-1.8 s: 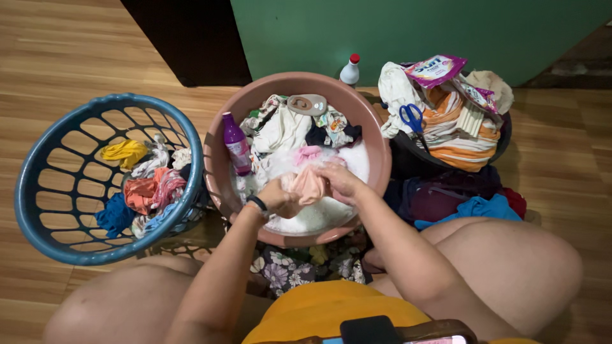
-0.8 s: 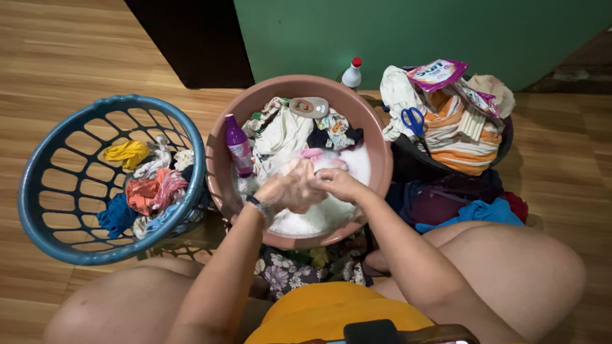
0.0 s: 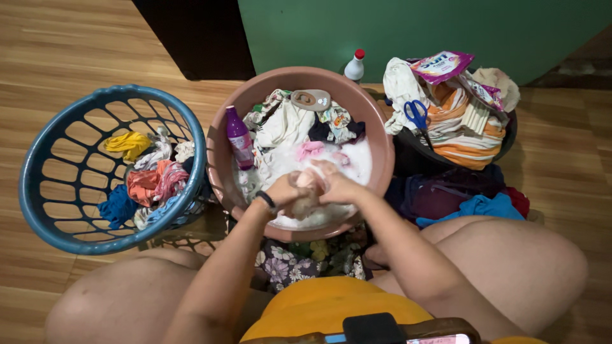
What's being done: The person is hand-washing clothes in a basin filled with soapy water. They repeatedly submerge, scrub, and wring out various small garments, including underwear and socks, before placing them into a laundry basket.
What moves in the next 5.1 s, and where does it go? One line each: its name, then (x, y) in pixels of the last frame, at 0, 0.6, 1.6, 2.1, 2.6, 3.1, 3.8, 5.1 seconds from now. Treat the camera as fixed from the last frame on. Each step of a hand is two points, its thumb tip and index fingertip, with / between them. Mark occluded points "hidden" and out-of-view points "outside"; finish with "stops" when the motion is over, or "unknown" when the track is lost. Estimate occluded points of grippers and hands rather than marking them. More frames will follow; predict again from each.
peach garment: (305, 193) (299, 194) (306, 200) (304, 189) (296, 187) (299, 177) (298, 178) (310, 185)
left hand: (310, 191)/(312, 180) (283, 185)/(282, 184) (298, 189)/(291, 181) (289, 161)/(297, 162) (300, 166)/(307, 167) (247, 158)/(245, 162) (272, 146)/(281, 143) (291, 172)/(313, 173)
right hand: (314, 199)/(310, 166) (309, 192)/(305, 169) (308, 182)/(295, 181) (313, 165)/(310, 158) (306, 174)/(301, 173) (341, 151)/(340, 155) (316, 187)/(313, 183) (318, 166)/(310, 169)

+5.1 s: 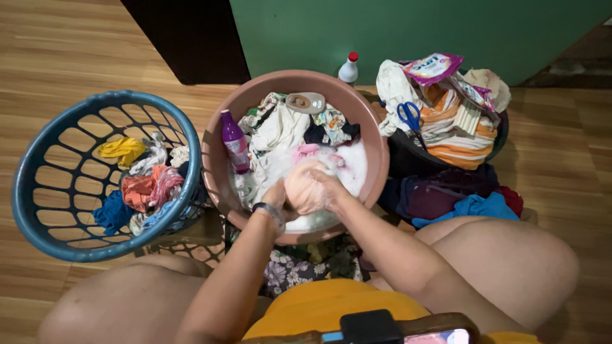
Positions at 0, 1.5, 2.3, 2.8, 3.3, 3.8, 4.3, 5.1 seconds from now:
peach garment: (304, 188) (303, 182) (294, 188) (290, 163) (271, 164) (164, 152) (142, 191) (142, 191)
small pink garment: (307, 153) (307, 153) (307, 153) hidden hidden hidden hidden (288, 163)
left hand: (284, 175)/(306, 176) (326, 210)/(319, 200) (323, 215)/(316, 215) (283, 174)/(275, 163) (253, 171)/(260, 168) (142, 172)/(140, 168) (209, 161)/(191, 146) (281, 179)/(280, 175)
right hand: (311, 169)/(303, 172) (285, 182)/(285, 189) (285, 188)/(283, 188) (289, 138)/(289, 156) (279, 148)/(278, 162) (189, 136)/(184, 133) (234, 150)/(234, 147) (301, 170)/(289, 152)

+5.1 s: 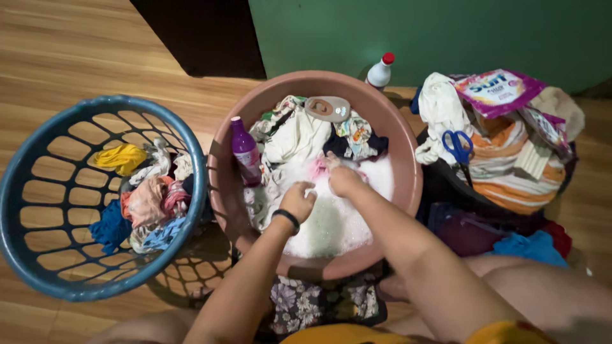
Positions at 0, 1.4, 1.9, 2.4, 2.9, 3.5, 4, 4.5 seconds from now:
small pink garment: (320, 168) (339, 187) (333, 168) (324, 179) (338, 190) (339, 207) (339, 220) (326, 210)
left hand: (314, 192)/(313, 186) (345, 176)/(347, 179) (323, 166)/(340, 173) (326, 170)/(337, 177) (343, 168)/(349, 171) (332, 188)/(346, 204) (342, 204)/(350, 215) (309, 182)/(325, 188)
right hand: (334, 180)/(324, 158) (348, 182)/(339, 168) (325, 174)/(323, 164) (319, 182)/(321, 182) (344, 184)/(335, 181) (323, 197)/(321, 194) (349, 180)/(348, 188) (344, 212)/(346, 214)

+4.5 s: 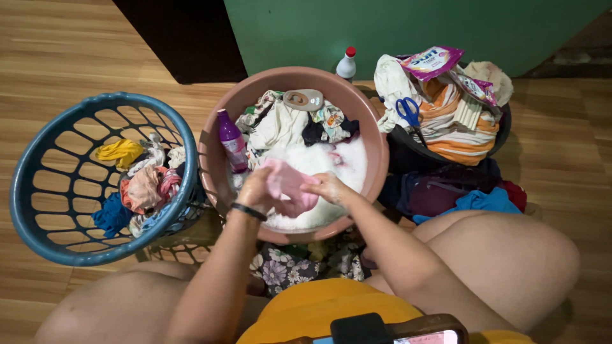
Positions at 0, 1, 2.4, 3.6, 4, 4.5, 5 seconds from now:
small pink garment: (291, 188) (305, 193) (302, 191) (301, 195) (299, 178) (302, 179) (305, 180)
left hand: (267, 162)/(283, 166) (298, 169)/(310, 183) (301, 179)/(308, 183) (294, 178)/(301, 182) (294, 174)/(308, 182) (305, 176)/(317, 186) (287, 158)/(298, 162)
right hand: (303, 185)/(307, 188) (309, 155)/(310, 166) (305, 161)/(305, 175) (299, 181)/(298, 186) (294, 178)/(292, 168) (296, 182)/(296, 184) (315, 163)/(316, 171)

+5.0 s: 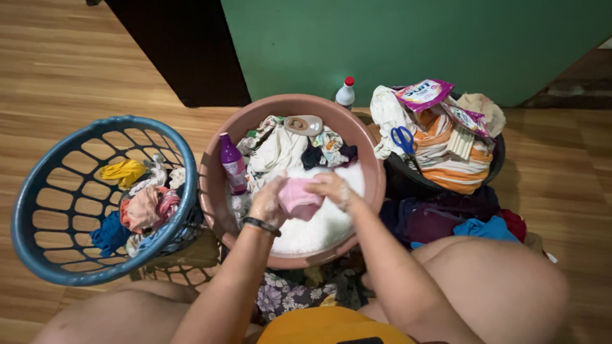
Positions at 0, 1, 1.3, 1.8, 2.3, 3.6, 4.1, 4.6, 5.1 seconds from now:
small pink garment: (299, 197) (300, 210) (307, 197) (302, 204) (298, 210) (308, 203) (312, 218) (316, 234) (301, 215)
left hand: (282, 175)/(293, 179) (293, 194)/(298, 206) (287, 193)/(298, 204) (292, 199)/(304, 205) (290, 180)/(294, 190) (299, 179)/(303, 192) (306, 189)/(315, 200) (324, 217)/(330, 216) (279, 196)/(288, 201)
right hand: (310, 181)/(311, 188) (296, 179)/(298, 194) (321, 165)/(315, 168) (290, 190)/(294, 191) (297, 182)/(298, 193) (310, 178)/(308, 186) (292, 186)/(299, 193) (281, 189)/(294, 189) (310, 185)/(305, 191)

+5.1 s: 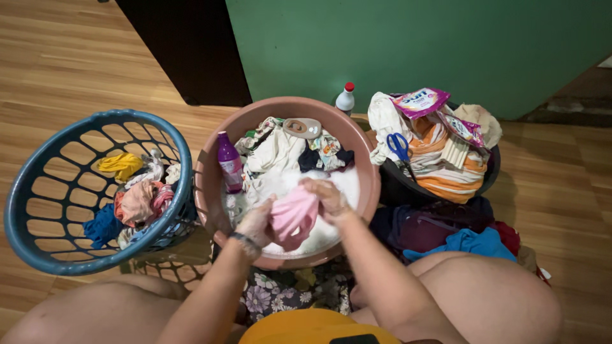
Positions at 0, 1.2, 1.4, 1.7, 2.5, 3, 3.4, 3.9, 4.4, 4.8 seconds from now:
small pink garment: (294, 215) (302, 215) (300, 202) (287, 199) (301, 201) (291, 206) (284, 211) (275, 216) (281, 199) (180, 172)
left hand: (273, 194)/(282, 201) (300, 195)/(304, 209) (276, 183)/(291, 189) (279, 191)/(296, 195) (288, 182)/(298, 190) (289, 187)/(296, 195) (291, 195)/(295, 202) (287, 195)/(296, 201) (276, 191)/(275, 191) (171, 166)/(175, 162)
right hand: (304, 185)/(299, 191) (295, 206)/(284, 203) (302, 200)/(299, 200) (283, 186)/(286, 173) (306, 174)/(310, 170) (292, 178)/(293, 182) (284, 184)/(283, 195) (279, 197)/(279, 201) (297, 170)/(276, 174) (252, 155)/(230, 163)

